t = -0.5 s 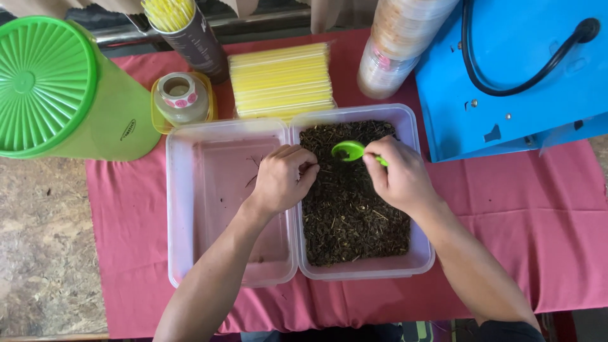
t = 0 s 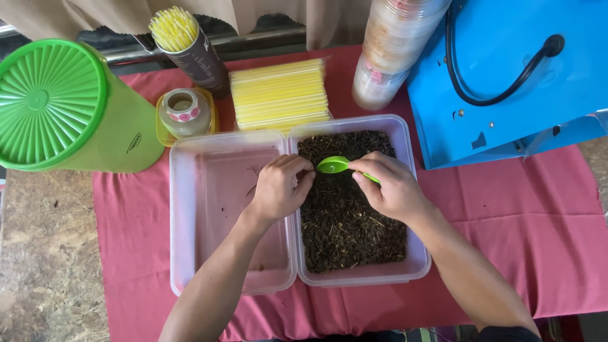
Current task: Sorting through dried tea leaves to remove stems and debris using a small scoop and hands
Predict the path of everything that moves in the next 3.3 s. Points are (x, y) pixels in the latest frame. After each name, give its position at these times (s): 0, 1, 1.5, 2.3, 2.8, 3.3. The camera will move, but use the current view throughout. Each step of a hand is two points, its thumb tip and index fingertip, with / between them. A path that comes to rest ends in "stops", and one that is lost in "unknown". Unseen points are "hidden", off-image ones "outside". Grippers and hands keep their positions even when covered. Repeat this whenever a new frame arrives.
small green plastic scoop: (344, 166) (352, 153) (353, 166) (366, 146) (360, 165) (352, 171)
right hand: (354, 170)/(348, 167) (361, 162)/(353, 156) (356, 167)/(352, 167) (372, 154)/(367, 151) (372, 160)/(365, 164) (367, 174)/(361, 172)

